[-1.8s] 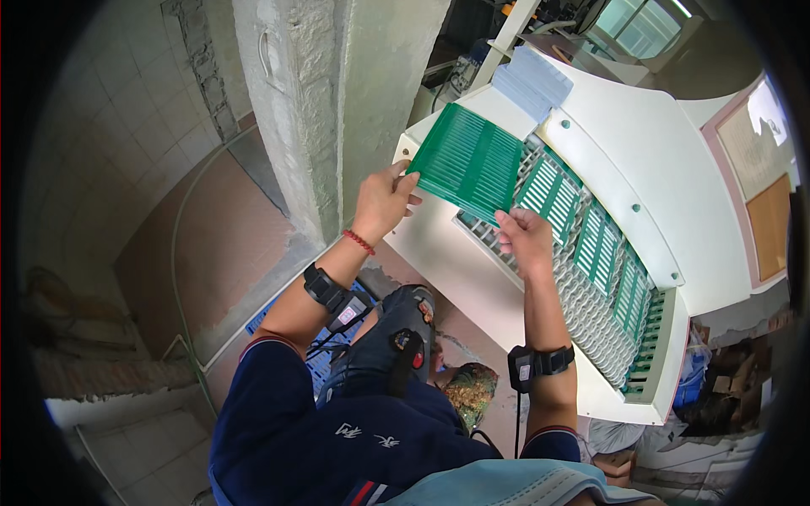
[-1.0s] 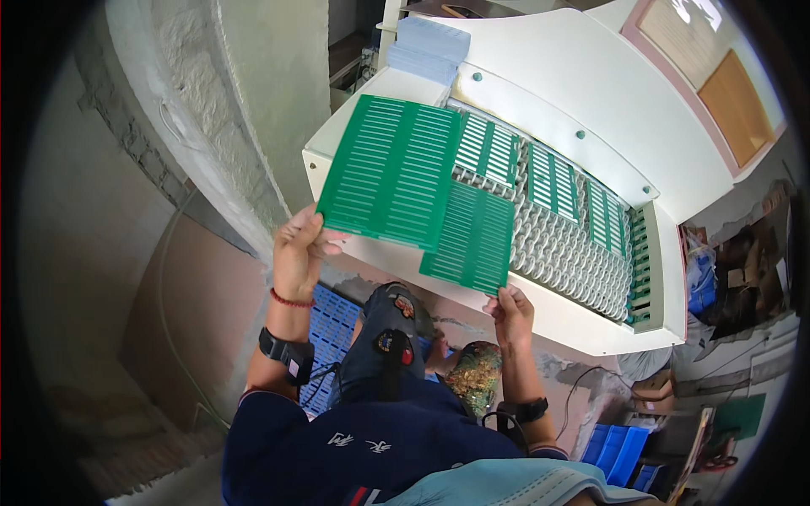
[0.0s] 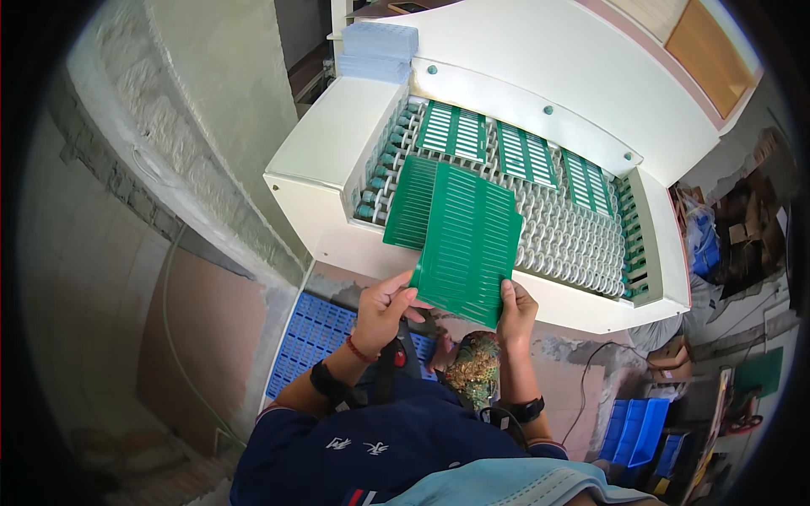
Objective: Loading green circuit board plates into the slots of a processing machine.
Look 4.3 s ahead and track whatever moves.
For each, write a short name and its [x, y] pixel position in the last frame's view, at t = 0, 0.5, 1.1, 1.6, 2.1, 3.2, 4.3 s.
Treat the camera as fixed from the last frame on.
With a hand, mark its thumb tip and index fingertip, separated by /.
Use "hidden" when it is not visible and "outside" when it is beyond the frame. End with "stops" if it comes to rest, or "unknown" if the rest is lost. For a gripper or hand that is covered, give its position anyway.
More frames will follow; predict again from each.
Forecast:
green slotted circuit board: [415, 202] [415, 202] [415, 202] [440, 179] [461, 156] stops
green slotted circuit board: [468, 243] [534, 224] [529, 192] stops
green slotted circuit board: [463, 248] [396, 233] [527, 229] [594, 236] [594, 227] [595, 204] [595, 204]
left hand: [412, 292]/[423, 273] [335, 278]/[345, 264] [458, 266]/[461, 248] [439, 242]/[435, 208] [433, 240]/[429, 202] [315, 145]/[312, 125] [325, 191]/[331, 160]
right hand: [506, 285]/[498, 282] [570, 258]/[559, 260] [562, 282]/[553, 288] [605, 272]/[622, 269] [591, 266]/[605, 255] [555, 289]/[555, 292] [511, 346]/[506, 347]

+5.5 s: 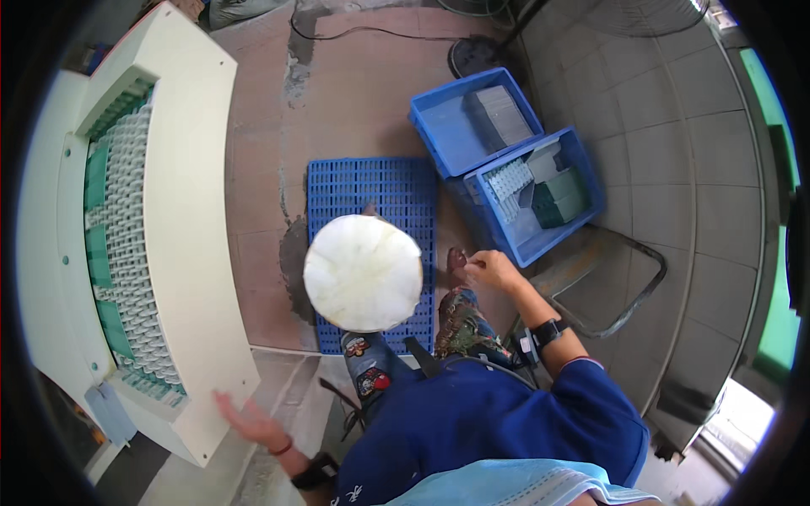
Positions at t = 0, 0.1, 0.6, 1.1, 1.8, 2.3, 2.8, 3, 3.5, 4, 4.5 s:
stack of green circuit boards: hidden hidden hidden hidden hidden [544, 212] [545, 208] [547, 208] [538, 211] [551, 215] [548, 228]
left hand: [245, 402]/[224, 396] [319, 380]/[299, 367] [457, 311]/[456, 301] [503, 287]/[482, 284] [527, 242]/[517, 242] [515, 238]/[514, 235] [523, 244]/[519, 243] [523, 241]/[519, 240] [509, 243]/[505, 241] [505, 245]/[501, 244] [545, 236]/[534, 223]
right hand: [469, 271]/[472, 267] [493, 254]/[494, 252] [524, 235]/[525, 244] [530, 234]/[533, 242] [520, 230]/[527, 239] [546, 227]/[552, 224] [551, 227]/[571, 214] [551, 228]/[569, 214] [543, 234]/[556, 216] [562, 233]/[572, 222] [570, 243]/[553, 232]

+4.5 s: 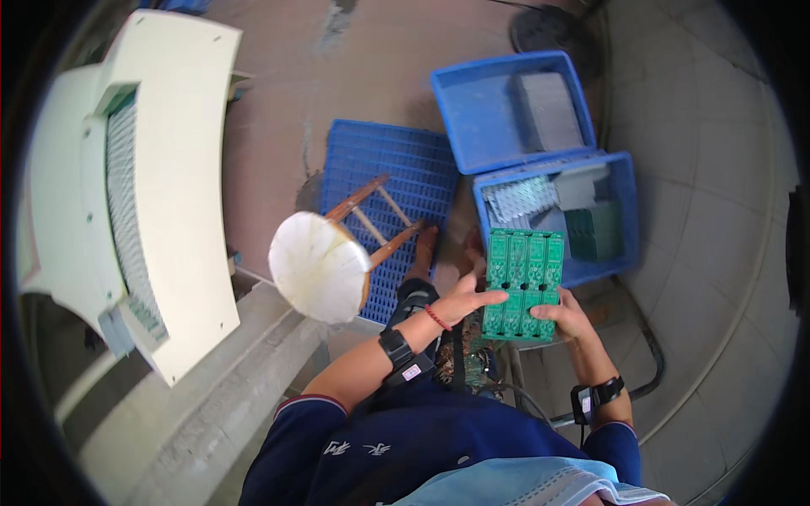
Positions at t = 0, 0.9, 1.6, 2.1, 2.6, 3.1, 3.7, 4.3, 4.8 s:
stack of green circuit boards: [523, 285] [136, 372] [146, 373] stops
stack of green circuit boards: [582, 234] [582, 234] [582, 234] [582, 234] [579, 224] [578, 226] [582, 227] [566, 267] [315, 326]
left hand: [506, 299]/[509, 270] [133, 391]/[132, 377] [145, 427]/[147, 414] [212, 378]/[222, 380] [244, 350]/[248, 348] [257, 344]/[260, 342] [255, 355]/[258, 350] [269, 353]/[273, 341] [280, 397]/[279, 347]
right hand: [537, 315]/[530, 288] [531, 274]/[526, 255] [561, 236]/[570, 253] [578, 250]/[599, 245] [573, 250]/[602, 243] [578, 252]/[599, 244] [581, 258]/[597, 247] [572, 299]/[574, 284] [324, 395]/[323, 354]

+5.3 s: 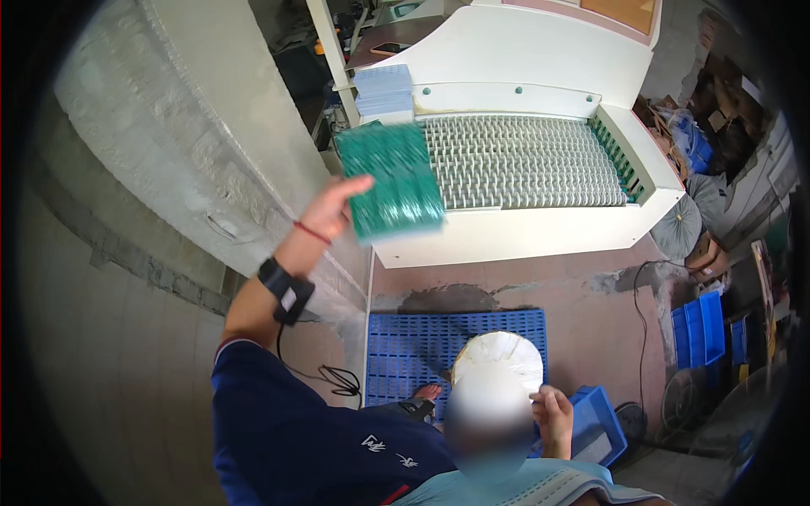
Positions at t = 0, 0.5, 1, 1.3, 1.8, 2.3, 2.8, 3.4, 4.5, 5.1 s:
stack of green circuit boards: [391, 180] [363, 142] stops
stack of green circuit boards: outside outside outside outside outside [542, 504] [541, 504] outside outside [552, 325]
left hand: [369, 182]/[380, 177] [348, 137]/[351, 135] [385, 161]/[387, 171] [402, 238]/[390, 245] [472, 303]/[455, 291] [468, 319]/[455, 307] [457, 322]/[443, 313] [428, 318]/[418, 309] [418, 328]/[412, 318] [328, 211]/[323, 194]
right hand: [551, 397]/[543, 392] [554, 479]/[544, 484] [533, 485]/[525, 490] outside outside/[555, 505] [544, 502]/[553, 505] outside outside outside [571, 356]/[566, 338]

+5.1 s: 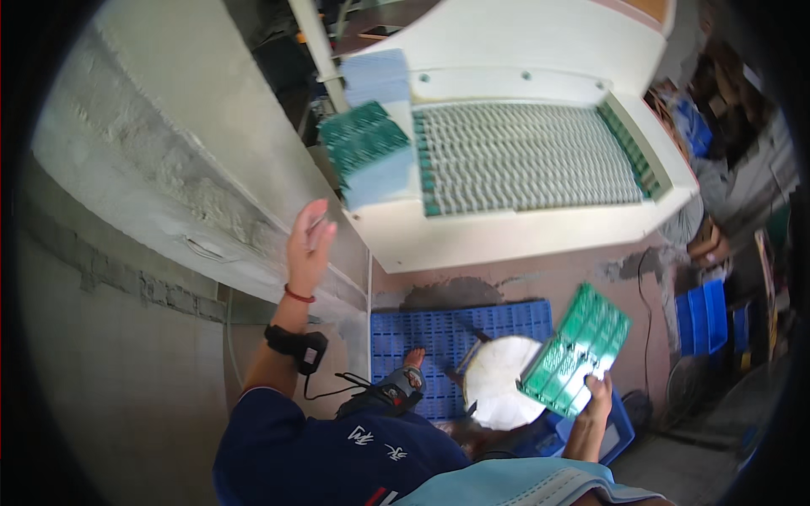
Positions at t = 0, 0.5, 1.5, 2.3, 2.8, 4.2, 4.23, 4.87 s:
stack of green circuit boards: [576, 350] [373, 131] [378, 129] [374, 139] [365, 142] stops
thin stack of green circuit boards: hidden hidden hidden [368, 127] [456, 134] [470, 212] [471, 214] [482, 201]
green patterned circuit board: hidden hidden hidden hidden hidden [521, 133] [516, 133] [479, 116]
left hand: [327, 229]/[320, 208] [357, 178]/[346, 138] [368, 168]/[354, 136] [373, 163]/[344, 145] [432, 195]/[401, 161] [455, 220]/[458, 208] [455, 221]/[457, 209] [464, 209]/[462, 201]
right hand: [594, 382]/[587, 358] [385, 114]/[388, 129] [424, 131]/[436, 137] [401, 127]/[412, 140] [492, 125]/[479, 136] [542, 169]/[542, 177] [536, 169]/[536, 177] [523, 196]/[523, 203]

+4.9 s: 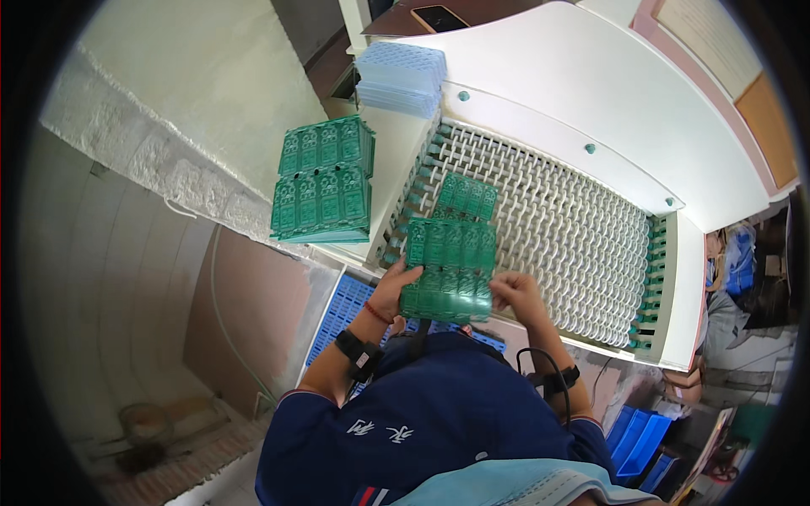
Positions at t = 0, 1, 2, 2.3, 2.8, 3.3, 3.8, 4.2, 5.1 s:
thin stack of green circuit boards: [449, 269] [471, 263] [453, 273] [447, 284] [407, 302] [435, 286] [430, 286] [467, 282] [457, 297]
green patterned circuit board: hidden [595, 248] [606, 221] stops
green patterned circuit board: hidden hidden hidden hidden [476, 259] [464, 226] stops
green patterned circuit board: hidden hidden hidden hidden hidden hidden [521, 268] [533, 254] [533, 254]
green patterned circuit board: hidden hidden hidden hidden hidden hidden [554, 280] [587, 278] [587, 278]
left hand: [422, 275]/[430, 257] [450, 268]/[458, 251] [428, 278]/[438, 263] [425, 290]/[433, 273] [378, 312]/[401, 290] [416, 294]/[423, 275] [403, 290]/[420, 272] [446, 285]/[455, 270] [432, 302]/[442, 285]
right hand: [497, 286]/[494, 291] [599, 281]/[610, 277] [579, 276]/[581, 270] [484, 318]/[486, 326] [496, 293]/[495, 302] [479, 306]/[476, 311] [572, 305]/[567, 307] [535, 312]/[534, 307] [560, 320]/[561, 316]

